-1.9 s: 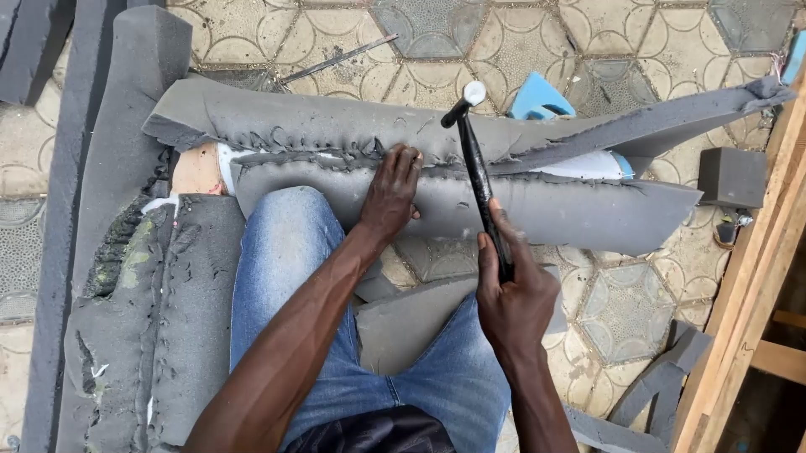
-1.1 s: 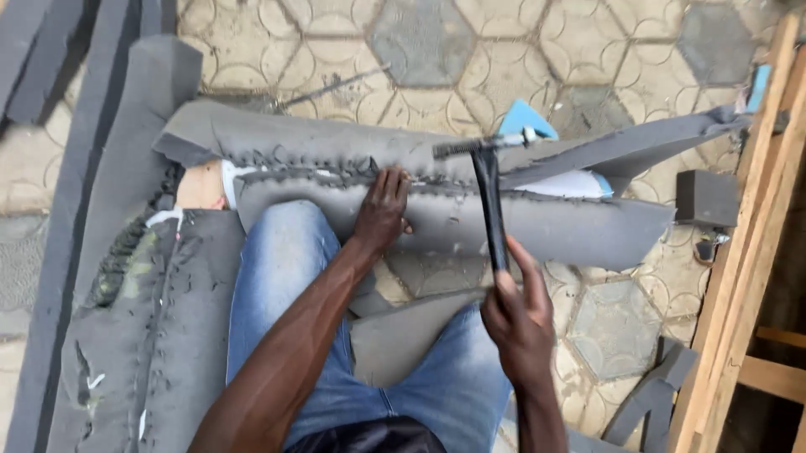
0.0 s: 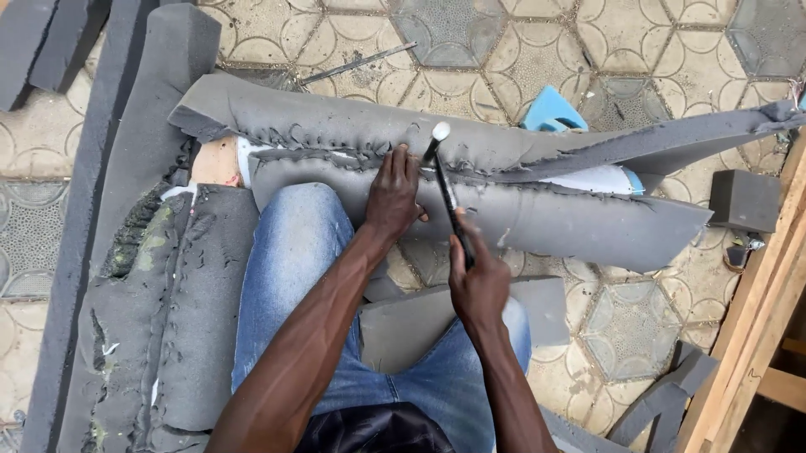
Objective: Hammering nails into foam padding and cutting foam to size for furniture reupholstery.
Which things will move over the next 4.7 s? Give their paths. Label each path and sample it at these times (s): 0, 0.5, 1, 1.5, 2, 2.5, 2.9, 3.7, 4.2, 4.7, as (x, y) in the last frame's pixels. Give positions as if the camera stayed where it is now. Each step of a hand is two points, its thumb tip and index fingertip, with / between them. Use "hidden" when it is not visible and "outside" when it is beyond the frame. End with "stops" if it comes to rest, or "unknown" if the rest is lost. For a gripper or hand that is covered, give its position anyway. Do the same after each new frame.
black-handled hammer: (447, 191) (456, 201) outside (462, 188) (479, 174) (495, 204) outside (433, 184) (436, 193) (623, 422)
left hand: (419, 209)/(410, 160) (421, 208)/(410, 155) (402, 228)/(434, 159) (392, 179)/(404, 154) (400, 181)/(404, 156) (400, 197)/(410, 164) (392, 189)/(414, 128) (395, 189)/(398, 129) (390, 187)/(394, 132) (368, 189)/(384, 113)
right hand: (454, 238)/(457, 219) (459, 250)/(470, 224) outside (466, 231)/(478, 200) (484, 226)/(493, 196) (501, 274)/(509, 235) outside (447, 227)/(451, 208) (445, 243)/(450, 220) (578, 447)/(576, 407)

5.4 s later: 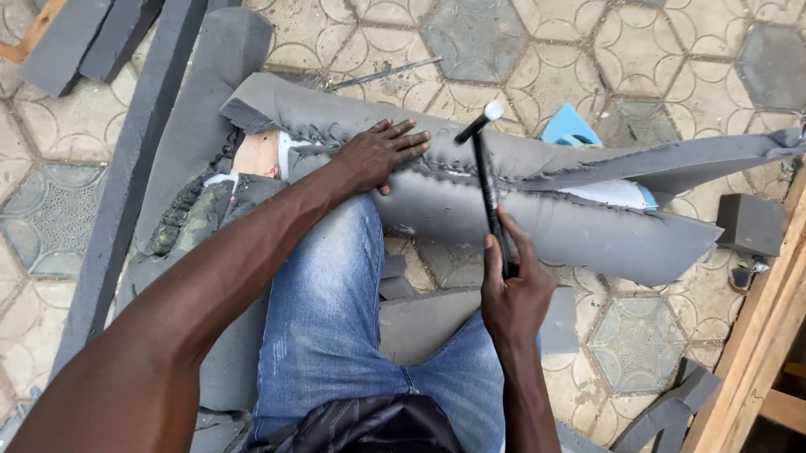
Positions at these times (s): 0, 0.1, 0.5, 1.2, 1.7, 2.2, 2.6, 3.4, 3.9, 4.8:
black-handled hammer: (487, 186) (490, 179) (584, 181) (527, 335) (534, 374) (551, 441) outside (538, 357) (531, 307) (575, 91)
large gray foam padding sheet: (516, 164) (516, 164) (516, 164) (516, 164) (516, 164) (516, 164) (516, 164) (527, 176) (509, 164) (466, 136)
flat gray foam slab: (453, 321) (453, 321) (453, 321) (453, 321) (453, 321) (443, 291) (436, 290) (402, 329) stops
left hand: (395, 201)/(427, 142) (393, 203)/(427, 143) (391, 197)/(430, 144) (398, 198)/(438, 143) (409, 237)/(402, 205) (406, 298)/(396, 273) (422, 268)/(421, 254) (523, 190)/(512, 169) unknown
right hand: (490, 234)/(498, 208) (487, 238)/(496, 215) (526, 258)/(558, 251) (525, 391)/(526, 367) (539, 442)/(528, 415) outside outside (525, 381)/(514, 379) (523, 327)/(515, 326) (560, 133)/(569, 141)

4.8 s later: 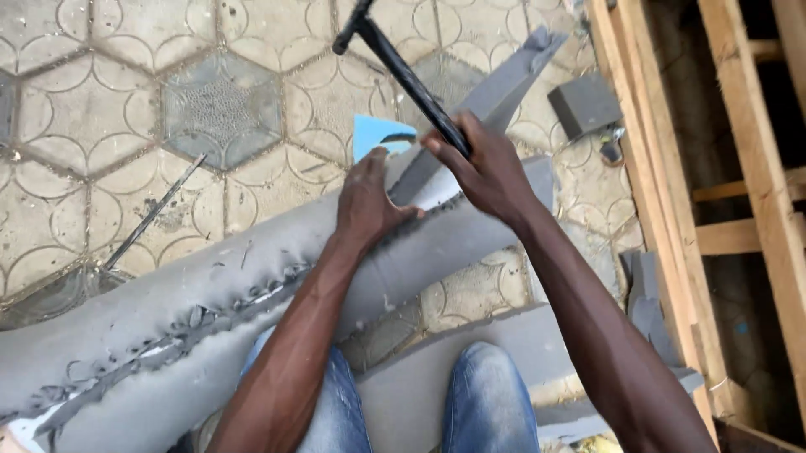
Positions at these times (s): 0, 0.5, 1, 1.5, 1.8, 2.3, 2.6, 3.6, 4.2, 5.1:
black-handled hammer: (405, 78) (431, 101) (438, 106) (599, 154) (535, 294) (488, 300) stops
large gray foam padding sheet: (340, 220) (343, 198) (352, 193) (347, 225) (346, 218) (345, 221) (346, 212) (343, 243) (319, 258) (319, 258)
left hand: (424, 215)/(390, 150) (395, 195)/(415, 170) (399, 194)/(418, 165) (423, 202)/(408, 156) (415, 195)/(419, 168) (403, 202)/(413, 169) (407, 200)/(420, 181) (409, 240)/(392, 198) outside outside
right hand: (428, 144)/(442, 139) (442, 146)/(456, 147) (447, 150)/(460, 151) (556, 199)/(531, 213) (516, 304)/(497, 318) (481, 159)/(451, 128) (475, 177)/(459, 165) (533, 366)/(540, 351) (548, 427)/(535, 407) outside

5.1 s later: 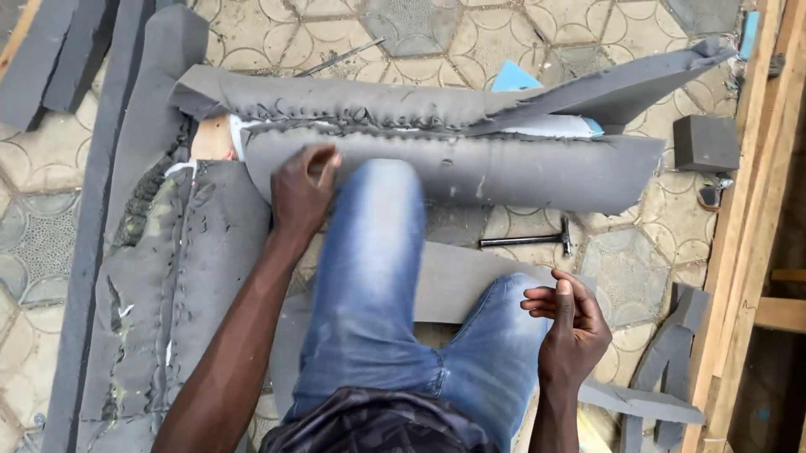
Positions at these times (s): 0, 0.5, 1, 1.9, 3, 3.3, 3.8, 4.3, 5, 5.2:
thin hacksaw blade: (340, 57) (340, 57) (326, 82) (678, 149) (643, 124) (638, 116) (666, 193) (710, 134) (667, 103) (656, 90)
large gray foam padding sheet: (453, 107) (453, 107) (453, 107) (453, 107) (607, 122) (626, 122) (781, 110) (781, 110) (599, 119) (608, 119)
left hand: (338, 167)/(332, 151) (526, 245)/(504, 249) unknown
right hand: (563, 284)/(552, 273) (414, 18)/(416, 21) (379, 71)/(377, 72) (646, 168)/(646, 170) (622, 152)/(624, 144) (615, 147)/(616, 140) (686, 216)/(673, 202) (665, 183)/(658, 176) (644, 124)/(630, 123) (632, 122)/(615, 125)

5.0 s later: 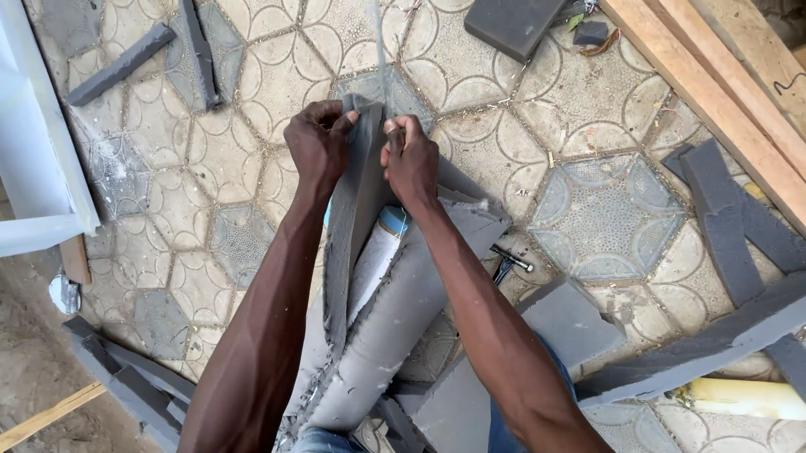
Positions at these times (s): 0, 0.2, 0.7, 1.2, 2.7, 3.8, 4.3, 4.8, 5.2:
thin hacksaw blade: (380, 63) (357, 74) (361, 97) (359, 123) (371, 236) (327, 207) (326, 239) (314, 261) (370, 330)
large gray foam padding sheet: (332, 271) (334, 266) (336, 272) (334, 269) (331, 296) (317, 319) (312, 324) (309, 322) (312, 316)
left hand: (359, 116)/(347, 111) (359, 114)/(348, 108) (355, 115)/(348, 108) (348, 107)/(344, 99) (348, 199)/(345, 203) (344, 262)/(334, 259) (333, 263)/(330, 262) (339, 282)/(320, 275) (327, 303)/(325, 296)
right hand: (394, 123)/(389, 127) (385, 137)/(385, 146) (386, 176)/(385, 183) (383, 204)/(382, 208) (374, 251)/(375, 270) (359, 259)/(366, 276) (363, 294)/(368, 312) (359, 305)/(367, 321) (391, 356)/(397, 362)

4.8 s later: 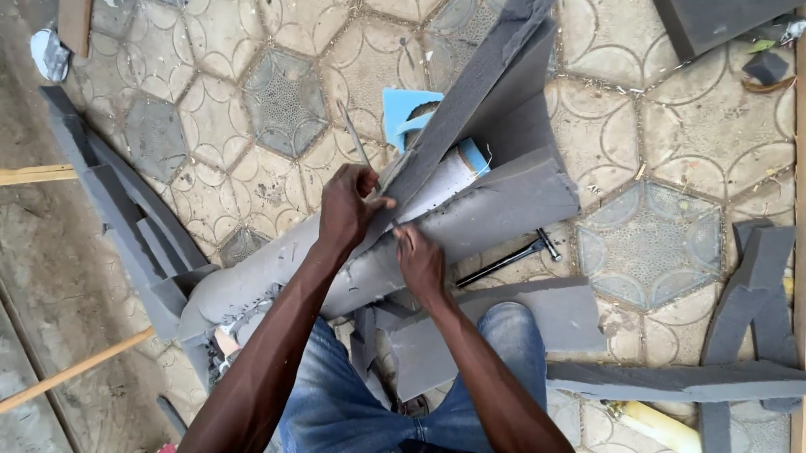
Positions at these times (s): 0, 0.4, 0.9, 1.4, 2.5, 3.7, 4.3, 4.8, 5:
thin hacksaw blade: (366, 164) (388, 251) (387, 276) (376, 270) (688, 262) (597, 214) stops
large gray foam padding sheet: (353, 233) (350, 222) (340, 230) (337, 226) (332, 263) (321, 194) (319, 188) stops
narrow gray foam strip: (460, 107) (456, 110) (455, 120) (455, 113) (769, 311) stops
left hand: (392, 202)/(375, 187) (365, 213)/(366, 206) (354, 212)/(359, 206) (354, 207)/(357, 205) (488, 344)/(493, 317) (408, 138)/(390, 96) (404, 143)/(419, 125) (433, 157)/(423, 115) (441, 148)/(424, 113)
right hand: (399, 232)/(398, 249) (403, 287)/(406, 294) (406, 309)/(409, 316) (402, 313)/(404, 314) (641, 285)/(636, 283) (452, 88)/(399, 64) (467, 133)/(428, 109) (446, 142)/(439, 112) (446, 141)/(435, 111)

